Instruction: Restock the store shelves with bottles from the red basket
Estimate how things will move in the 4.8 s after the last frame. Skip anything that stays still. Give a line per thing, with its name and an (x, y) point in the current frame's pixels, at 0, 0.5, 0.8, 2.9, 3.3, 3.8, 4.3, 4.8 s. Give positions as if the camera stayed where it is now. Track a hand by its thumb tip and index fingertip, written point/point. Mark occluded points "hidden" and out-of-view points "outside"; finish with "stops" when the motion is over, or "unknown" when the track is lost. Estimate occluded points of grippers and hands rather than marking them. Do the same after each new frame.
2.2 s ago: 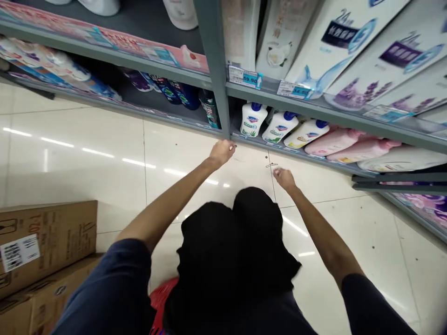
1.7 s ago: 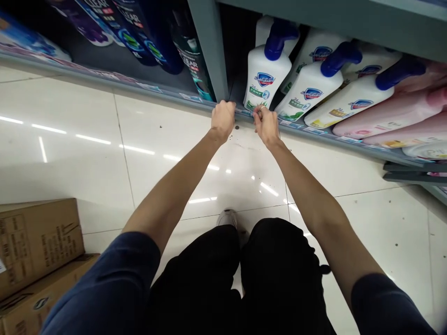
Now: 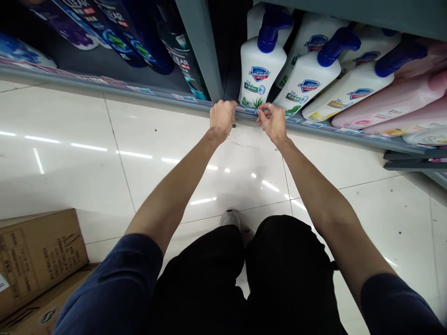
white Safeguard pump bottle with green leaf label: hidden hidden hidden hidden hidden (290, 239) (279, 197) (263, 110)
left hand: (235, 104)/(236, 107) (223, 154)/(222, 150) (204, 196)/(204, 193) unknown
right hand: (254, 106)/(255, 110) (276, 165)/(276, 168) (257, 231)/(261, 226) unknown

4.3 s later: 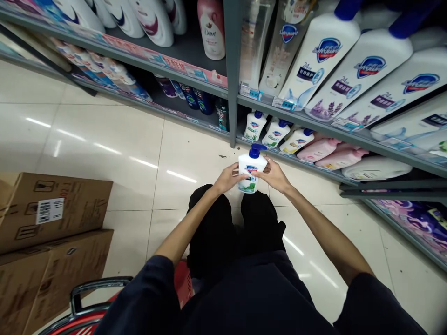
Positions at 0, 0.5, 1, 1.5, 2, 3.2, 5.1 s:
white Safeguard pump bottle with green leaf label: (251, 170) (252, 138) (255, 126) (254, 125) (254, 125) (253, 123) (255, 127)
left hand: (250, 177)/(248, 167) (250, 148)/(247, 137) (253, 133)/(249, 125) (254, 133)/(251, 126) (253, 132)/(250, 125) (252, 128)/(250, 122) (250, 133)/(246, 129)
right hand: (250, 173)/(255, 161) (248, 147)/(253, 135) (249, 135)/(256, 124) (249, 134)/(256, 123) (250, 131)/(257, 123) (252, 127)/(258, 123) (255, 137)/(260, 129)

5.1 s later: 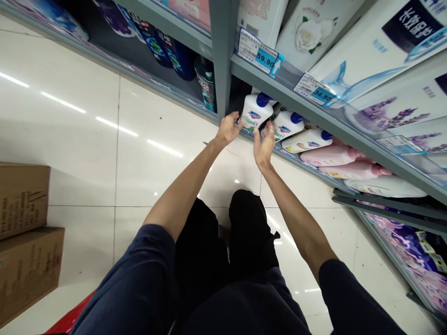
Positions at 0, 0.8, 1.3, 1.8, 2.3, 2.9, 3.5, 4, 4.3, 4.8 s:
left hand: (248, 119)/(242, 112) (225, 164)/(227, 166) (236, 130)/(236, 127) (235, 123)/(235, 123) (236, 121)/(236, 123) (236, 121)/(236, 123) (235, 121)/(237, 125) (236, 121)/(237, 126) (236, 122)/(237, 125) (246, 140)/(247, 140)
right hand: (254, 129)/(263, 117) (285, 175)/(284, 171) (262, 161)/(261, 157) (247, 128)/(248, 130) (247, 127)/(246, 131) (247, 128)/(248, 128) (247, 128)/(247, 129) (249, 130)/(244, 132) (249, 129)/(245, 132) (272, 140)/(276, 136)

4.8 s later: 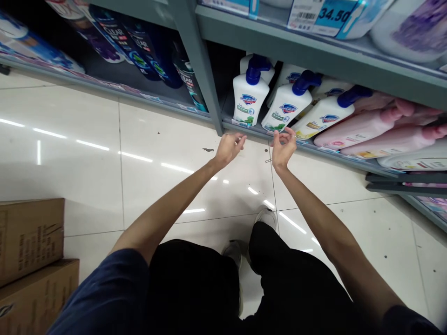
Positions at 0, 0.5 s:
left hand: (247, 134)/(248, 134) (277, 129)/(271, 105)

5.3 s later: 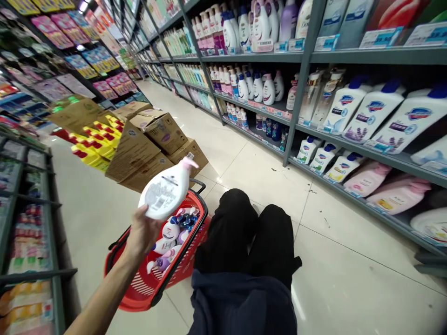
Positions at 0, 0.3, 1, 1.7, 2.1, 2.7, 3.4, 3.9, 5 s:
white Dove bottle with pink pump: hidden (231, 162) (266, 182) (265, 160) (265, 137) (278, 140) (317, 227) (316, 214) (258, 89)

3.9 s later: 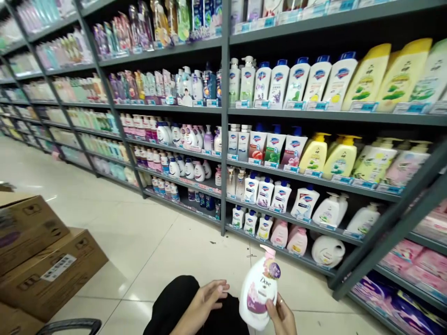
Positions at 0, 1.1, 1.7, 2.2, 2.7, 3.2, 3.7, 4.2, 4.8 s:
white Dove bottle with pink pump: (259, 291) (186, 176) (182, 152) (160, 135) (164, 137) (162, 129) (168, 128) (173, 131) (176, 135)
left hand: (220, 284)/(227, 284) (180, 177)/(188, 178) (177, 153)/(184, 155) (156, 137)/(163, 139) (160, 140)/(167, 140) (160, 131)/(169, 130) (165, 130)/(173, 130) (171, 134)/(177, 131) (174, 139)/(179, 138)
right hand: (264, 290)/(259, 284) (191, 177)/(194, 179) (186, 153)/(192, 154) (165, 139)/(170, 138) (166, 142)/(174, 140) (160, 131)/(170, 128) (171, 131)/(175, 129) (175, 134)/(179, 133) (178, 138)/(182, 138)

